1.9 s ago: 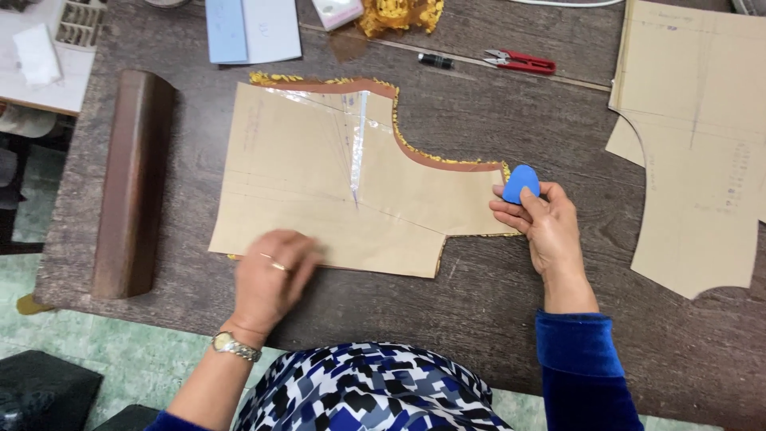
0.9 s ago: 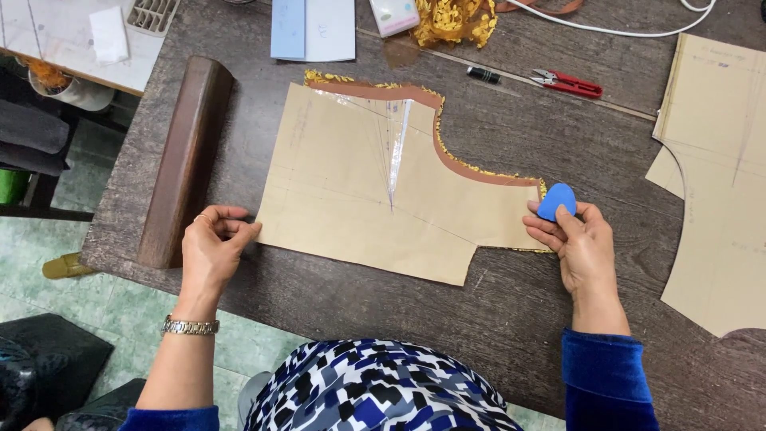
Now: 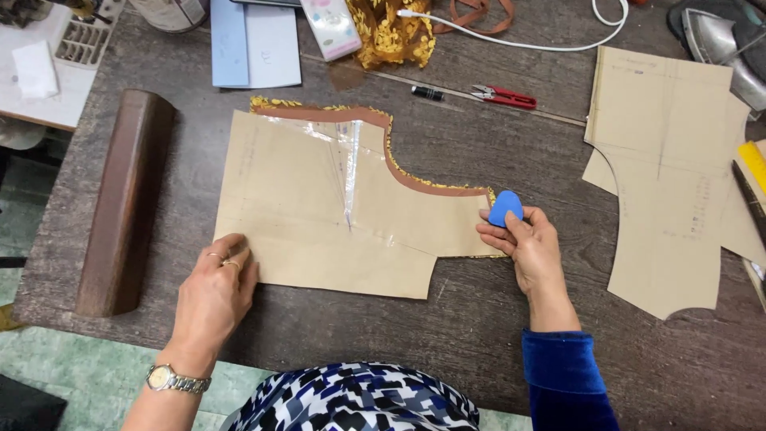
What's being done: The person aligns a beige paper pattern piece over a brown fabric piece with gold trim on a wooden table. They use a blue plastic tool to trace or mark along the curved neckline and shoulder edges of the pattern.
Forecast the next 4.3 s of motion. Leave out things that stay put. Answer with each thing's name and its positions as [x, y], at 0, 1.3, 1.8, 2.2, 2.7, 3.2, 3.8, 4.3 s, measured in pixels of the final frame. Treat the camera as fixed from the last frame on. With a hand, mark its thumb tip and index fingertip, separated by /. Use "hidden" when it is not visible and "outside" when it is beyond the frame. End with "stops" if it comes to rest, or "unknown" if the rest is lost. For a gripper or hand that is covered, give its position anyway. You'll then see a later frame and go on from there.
blue tailor's chalk: [505, 207] [545, 213] stops
left hand: [257, 270]/[253, 253] [273, 289]/[270, 257] stops
right hand: [510, 213]/[511, 211] [440, 292]/[445, 267] [423, 297]/[418, 285] [425, 295]/[419, 287] [426, 295]/[419, 287] [425, 295]/[419, 286] [420, 304]/[423, 282] [424, 295]/[419, 283]

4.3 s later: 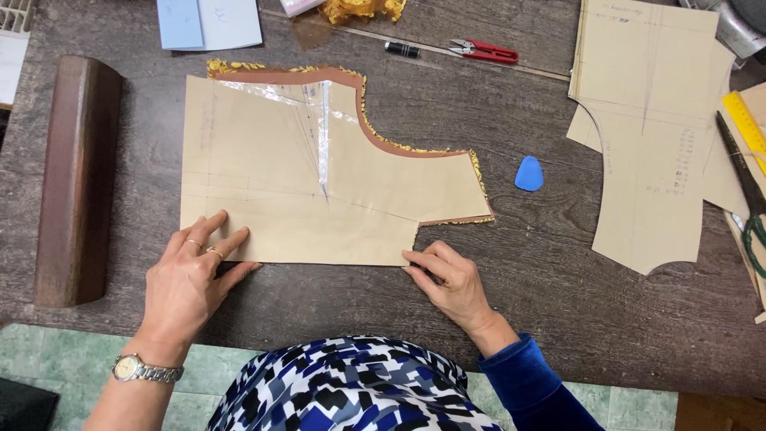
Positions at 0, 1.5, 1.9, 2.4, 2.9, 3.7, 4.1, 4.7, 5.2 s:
left hand: [254, 268]/[245, 235] [249, 265]/[247, 239] [249, 265]/[245, 241] [187, 240]/[174, 261] [202, 244]/[182, 263] [205, 245]/[176, 248] [210, 246]/[223, 225] [259, 247]/[248, 211] [260, 247]/[247, 213]

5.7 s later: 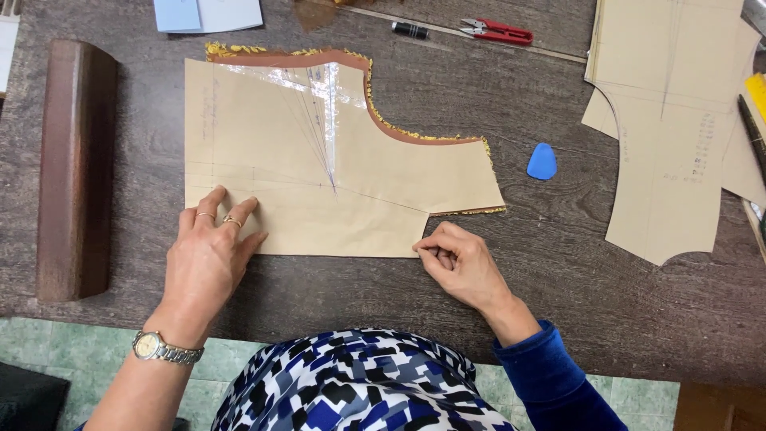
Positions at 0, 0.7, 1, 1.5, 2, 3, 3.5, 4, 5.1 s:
blue tailor's chalk: [541, 162] [541, 162] [541, 162] [541, 162] [541, 162] [541, 162] [541, 162] [540, 173] [390, 89]
left hand: [262, 239]/[251, 205] [308, 244]/[282, 176] [310, 244]/[285, 177] [311, 243]/[286, 178] [313, 243]/[288, 178] [353, 140]/[363, 104] [355, 134]/[365, 100] [358, 143]/[370, 108] [360, 144]/[367, 110]
right hand: [424, 253]/[417, 247] [414, 251]/[418, 254] [377, 205]/[377, 175] [340, 202]/[352, 149] [337, 202]/[348, 150] [333, 204]/[346, 160] [335, 206]/[347, 153] [559, 166]/[575, 157] [387, 89]/[398, 92]

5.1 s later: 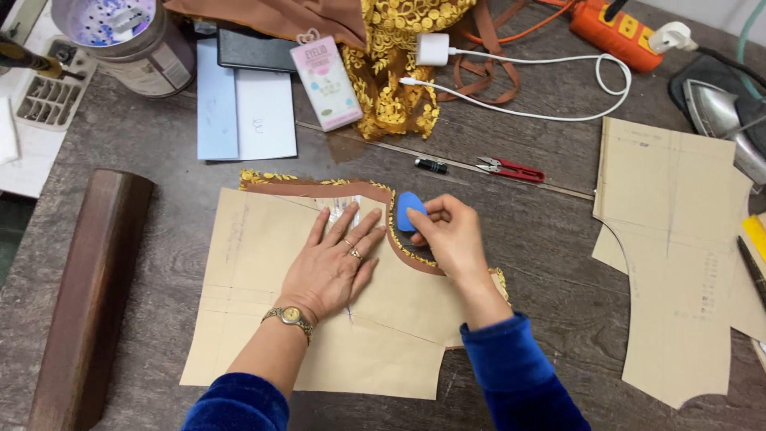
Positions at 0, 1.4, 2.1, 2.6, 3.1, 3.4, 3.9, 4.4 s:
blue tailor's chalk: [409, 212] [394, 204] [396, 212] [394, 221] [398, 238] [397, 230] [395, 235] [403, 240]
right hand: [407, 213]/[417, 213] [395, 204]/[401, 204] [398, 209]/[404, 211] [396, 219]/[403, 220] [401, 240]/[404, 238] [399, 232]/[403, 229] [399, 235]/[401, 233] [409, 242]/[409, 239]

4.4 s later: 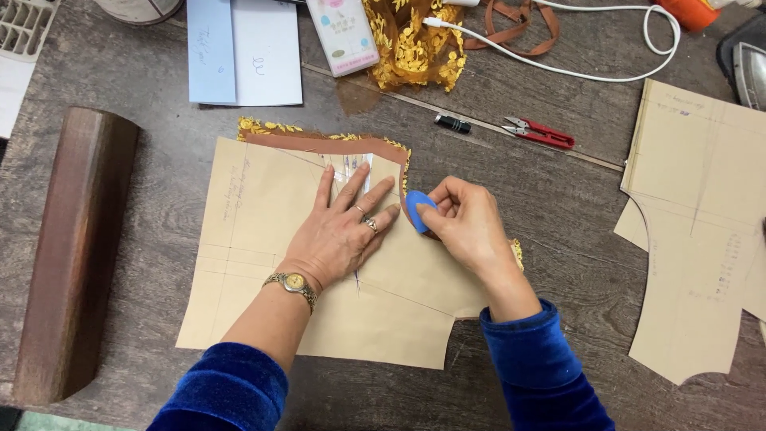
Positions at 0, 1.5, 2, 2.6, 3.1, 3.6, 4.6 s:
blue tailor's chalk: [419, 211] [426, 265] [437, 285] [436, 283] [426, 217] [422, 216] [435, 225]
left hand: [384, 234]/[399, 210] [382, 235]/[398, 217] [394, 242]/[400, 217] [393, 250]/[403, 218] [396, 257]/[413, 231] stops
right hand: [425, 213]/[425, 209] [428, 269]/[426, 265] [437, 290]/[439, 287] [436, 286]/[437, 284] [427, 219]/[432, 213] [425, 217]/[427, 215] [439, 227]/[439, 225]

